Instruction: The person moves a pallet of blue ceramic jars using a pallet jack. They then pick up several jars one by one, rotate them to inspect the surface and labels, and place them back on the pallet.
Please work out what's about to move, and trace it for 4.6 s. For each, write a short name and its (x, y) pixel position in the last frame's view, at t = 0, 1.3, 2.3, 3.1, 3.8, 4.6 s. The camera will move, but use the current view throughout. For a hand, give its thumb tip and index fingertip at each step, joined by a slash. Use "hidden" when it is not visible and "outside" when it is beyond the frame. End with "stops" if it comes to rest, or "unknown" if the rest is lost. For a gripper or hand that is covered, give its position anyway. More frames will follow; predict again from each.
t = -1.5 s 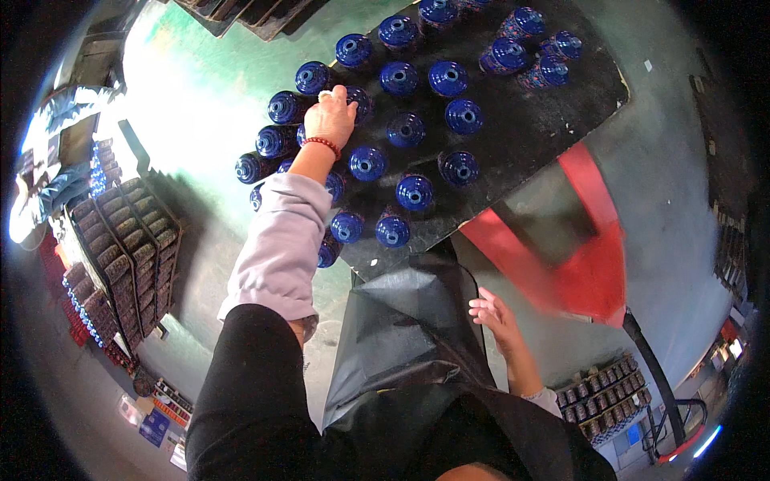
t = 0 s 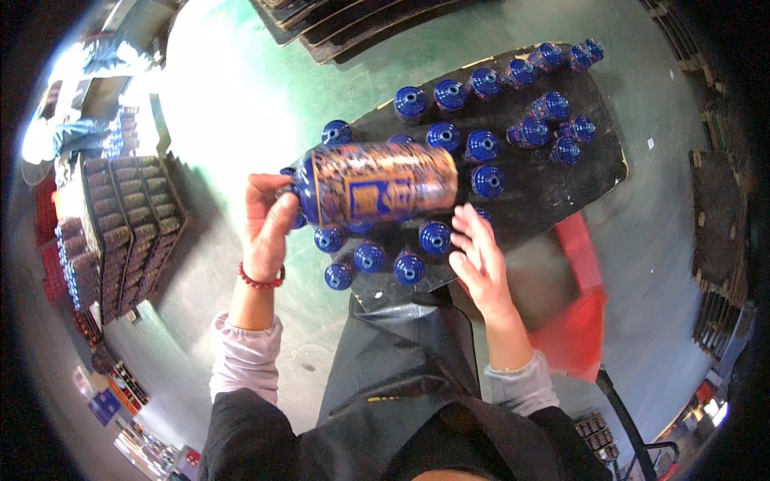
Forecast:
blue patterned ceramic jar: (373, 184) (322, 367) (315, 377) (337, 369) (328, 144) (368, 118)
left hand: (293, 193)/(287, 178) (284, 349)/(278, 330) (274, 328)/(285, 324) (295, 313)/(307, 313) (317, 131)/(302, 116) (364, 110)/(352, 104)
right hand: (454, 262)/(465, 216) (398, 413)/(387, 401) (385, 417)/(374, 386) (385, 431)/(384, 385) (463, 335)/(468, 307) (482, 344)/(482, 332)

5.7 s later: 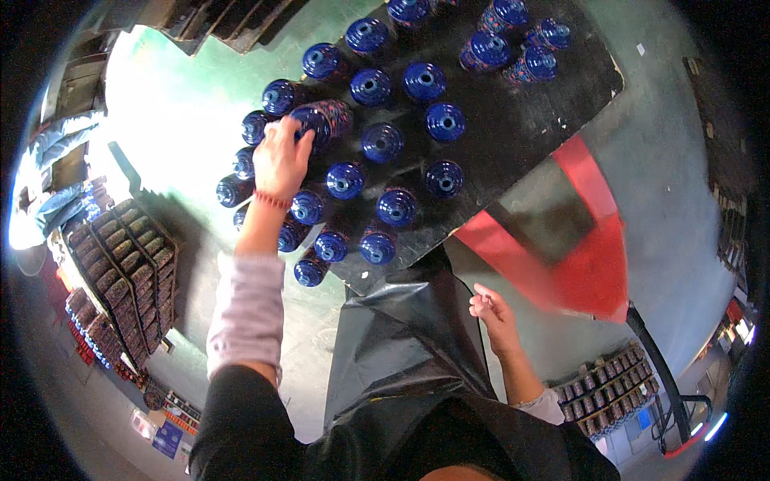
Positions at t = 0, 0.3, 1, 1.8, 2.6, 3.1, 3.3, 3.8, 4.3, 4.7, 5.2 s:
blue patterned ceramic jar: (320, 123) (345, 232) (387, 408) (491, 375) (553, 145) stops
left hand: (308, 135)/(296, 129) (260, 273)/(248, 256) (324, 399)/(314, 382) (479, 376)/(477, 371) (555, 148)/(550, 133) (498, 239)/(492, 213) (408, 280)/(400, 270) (408, 305)/(400, 298) (568, 115)/(554, 117) (551, 44)/(535, 21) (554, 35)/(544, 25)
right hand: (475, 304)/(474, 286) (440, 267)/(448, 213) (460, 434)/(460, 415) (503, 356)/(502, 331) (516, 355)/(514, 346) (525, 322)/(524, 308) (523, 307)/(522, 291) (539, 301)/(541, 284) (617, 260)/(615, 246) (643, 272)/(641, 266) (645, 245)/(643, 238)

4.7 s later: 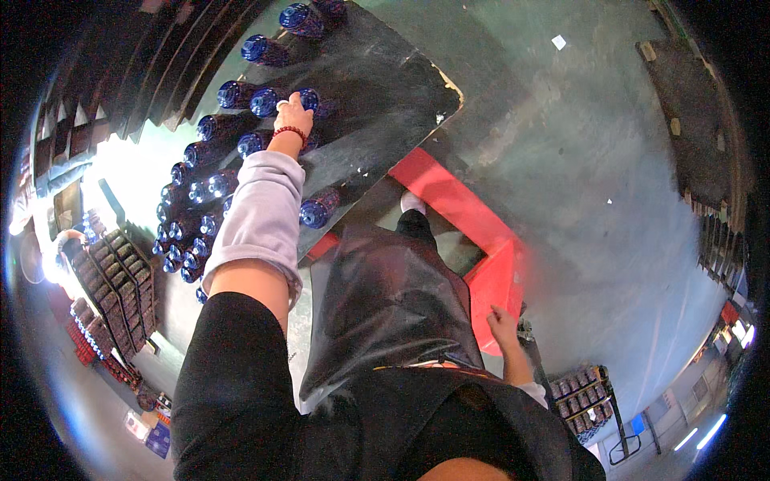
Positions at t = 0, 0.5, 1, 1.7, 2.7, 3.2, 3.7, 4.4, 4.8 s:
blue patterned ceramic jar: (313, 103) (310, 103) (351, 179) (372, 256) (372, 264) (373, 263) (372, 261) (362, 262) (368, 253)
left hand: (310, 110)/(295, 94) (308, 101)/(296, 97) (270, 204)/(264, 189) (295, 265)/(283, 241) (308, 265)/(298, 244) (308, 266)/(301, 244) (300, 275)/(292, 253) (291, 279)/(283, 254) (288, 261)/(296, 245)
right hand: (488, 314)/(492, 306) (479, 287)/(484, 278) (429, 212)/(428, 159) (456, 328)/(447, 287) (449, 334)/(433, 324) (451, 328)/(431, 312) (454, 328)/(435, 308) (451, 325)/(436, 288) (448, 307)/(451, 236)

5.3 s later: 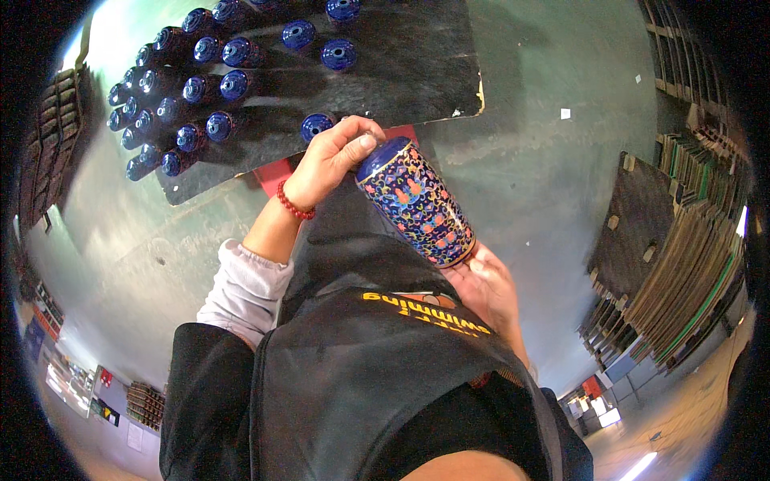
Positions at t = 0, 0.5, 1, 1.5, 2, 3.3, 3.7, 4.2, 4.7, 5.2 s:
blue patterned ceramic jar: (416, 201) (418, 207) (415, 205) (425, 185) (383, 115) hidden (367, 111) stops
blue patterned ceramic jar: (339, 55) (339, 55) (339, 55) (339, 55) (339, 55) (388, 84) (424, 141) (421, 171) stops
left hand: (374, 140)/(382, 138) (374, 142)/(387, 144) (370, 147)/(382, 149) (413, 194)/(412, 179) (378, 128)/(372, 122) (326, 82)/(324, 72) (338, 127)/(339, 113) (337, 147)/(344, 131) (339, 139)/(347, 141) (361, 131)/(369, 128)
right hand: (474, 258)/(452, 229) (481, 274)/(461, 235) (475, 265)/(458, 229) (456, 207)/(448, 196) (429, 235)/(428, 229) (446, 160)/(457, 136) (471, 201)/(485, 166) (470, 238)/(488, 196) (465, 240)/(488, 196) (471, 236)/(471, 193)

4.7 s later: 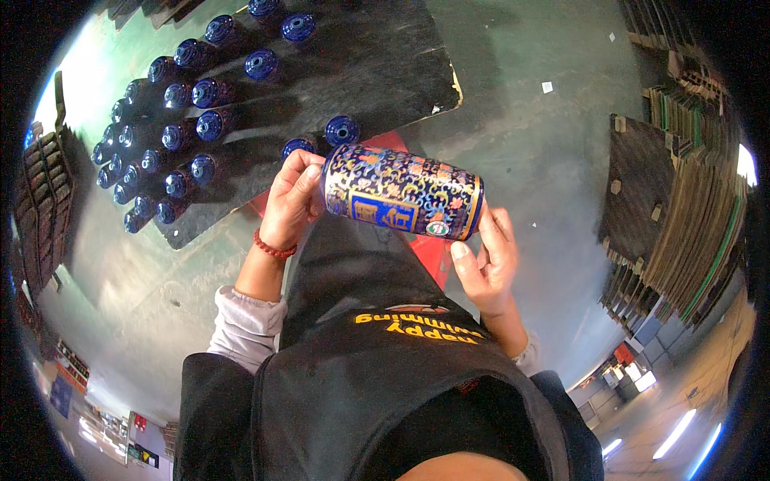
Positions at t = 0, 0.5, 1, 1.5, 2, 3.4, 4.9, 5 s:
blue patterned ceramic jar: (342, 131) (342, 131) (342, 131) (342, 131) (342, 131) (368, 34) (342, 14) (342, 14)
blue patterned ceramic jar: (403, 194) (404, 189) (416, 183) (438, 162) (330, 57) (301, 63) stops
blue patterned ceramic jar: outside outside outside outside outside outside (432, 84) (444, 113)
left hand: (313, 166)/(323, 166) (333, 154)/(341, 149) (344, 148)/(351, 146) (384, 138)/(379, 130) (329, 58)/(320, 50) (359, 41)/(357, 30) (395, 41)/(395, 29) (396, 73)/(396, 59)
right hand: (458, 246)/(473, 196) (463, 240)/(457, 195) (472, 233)/(467, 189) (488, 200)/(487, 167) (450, 220)/(457, 197) (416, 238)/(422, 220) (465, 149)/(473, 128) (479, 156)/(487, 130)

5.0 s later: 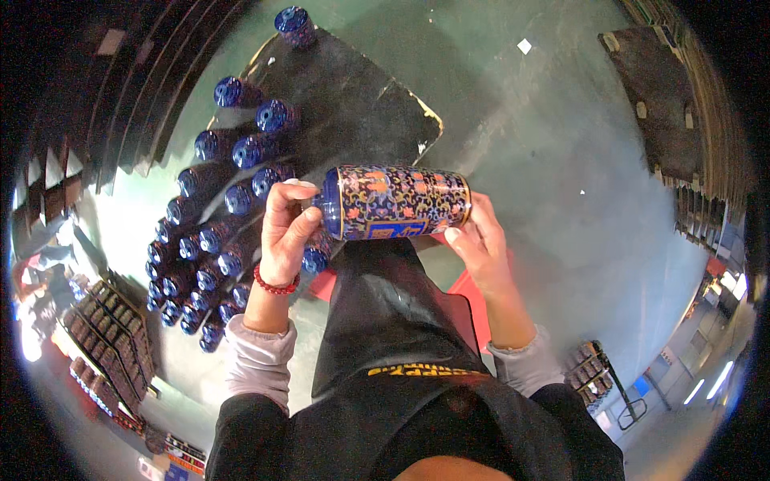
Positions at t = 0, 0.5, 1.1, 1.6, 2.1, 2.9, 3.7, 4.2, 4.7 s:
blue patterned ceramic jar: (395, 202) (414, 279) (415, 299) (415, 301) (400, 312) (405, 311) (420, 279) (349, 215) (356, 181)
left hand: (316, 212)/(309, 195) (331, 287)/(325, 269) (339, 306)/(335, 285) (334, 306)/(342, 294) (331, 287)/(340, 281) (339, 275)/(355, 276) (382, 279)/(372, 270) (354, 221)/(342, 216) (320, 219)/(311, 212)
right hand: (449, 233)/(450, 192) (480, 327)/(487, 281) (479, 341)/(483, 295) (476, 336)/(474, 296) (468, 347)/(449, 315) (464, 365)/(455, 314) (469, 286)/(462, 260) (463, 290)/(463, 274) (461, 296)/(460, 287)

